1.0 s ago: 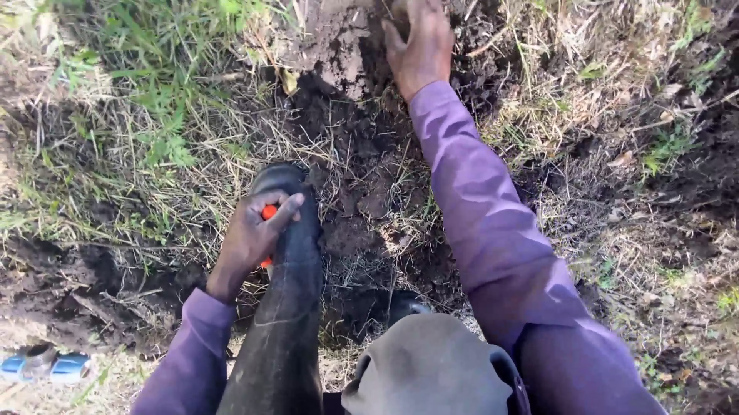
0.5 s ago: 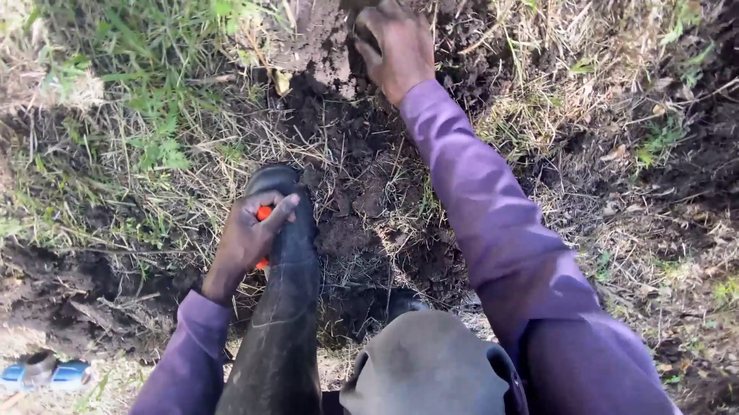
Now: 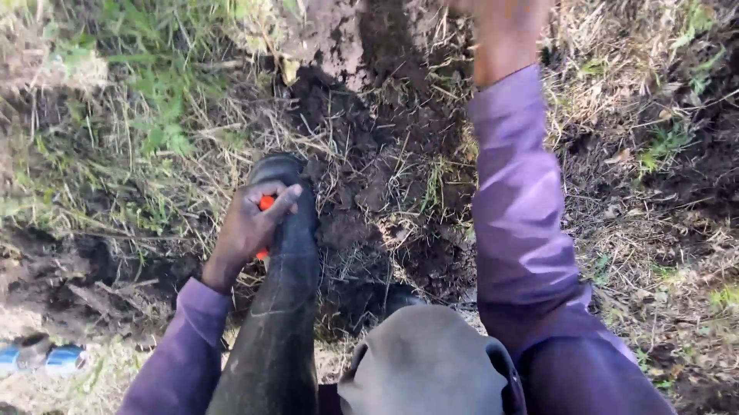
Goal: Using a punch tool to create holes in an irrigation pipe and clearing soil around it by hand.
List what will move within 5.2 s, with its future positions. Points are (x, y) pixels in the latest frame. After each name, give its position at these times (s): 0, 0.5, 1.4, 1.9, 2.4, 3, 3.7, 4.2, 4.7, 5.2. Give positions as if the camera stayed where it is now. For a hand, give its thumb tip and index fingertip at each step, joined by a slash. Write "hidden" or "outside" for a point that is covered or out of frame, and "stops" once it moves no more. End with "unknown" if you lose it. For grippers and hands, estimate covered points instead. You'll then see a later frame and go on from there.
left hand: (295, 193)/(292, 214) (294, 189)/(291, 210) (295, 194)/(290, 214) (297, 195)/(290, 215) (296, 196)/(291, 216) (303, 192)/(296, 214) (298, 189)/(291, 212) (311, 194)/(305, 216) (301, 196)/(297, 220) (301, 191)/(292, 214)
right hand: outside (363, 31)/(374, 11) (359, 31)/(352, 18) (359, 15)/(365, 1) (416, 78)/(398, 26) (313, 144)/(316, 126) (375, 263)/(367, 222) (417, 274)/(419, 251) (390, 126)/(405, 82) (364, 120)/(365, 80)

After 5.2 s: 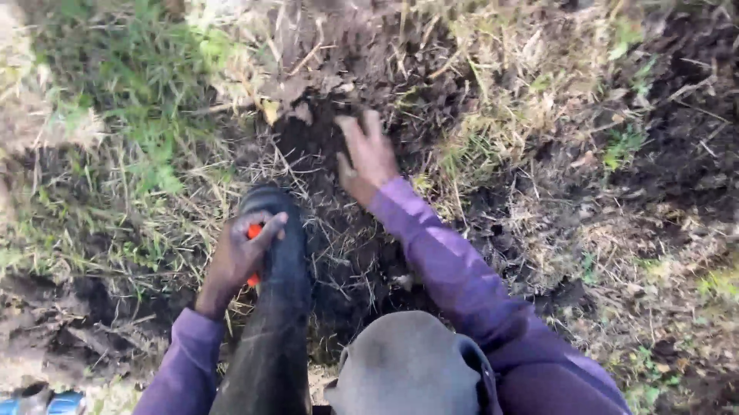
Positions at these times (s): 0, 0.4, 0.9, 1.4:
right hand: (339, 152)/(336, 118) (340, 140)/(334, 115) (425, 212)/(428, 185) (434, 129)/(421, 114)

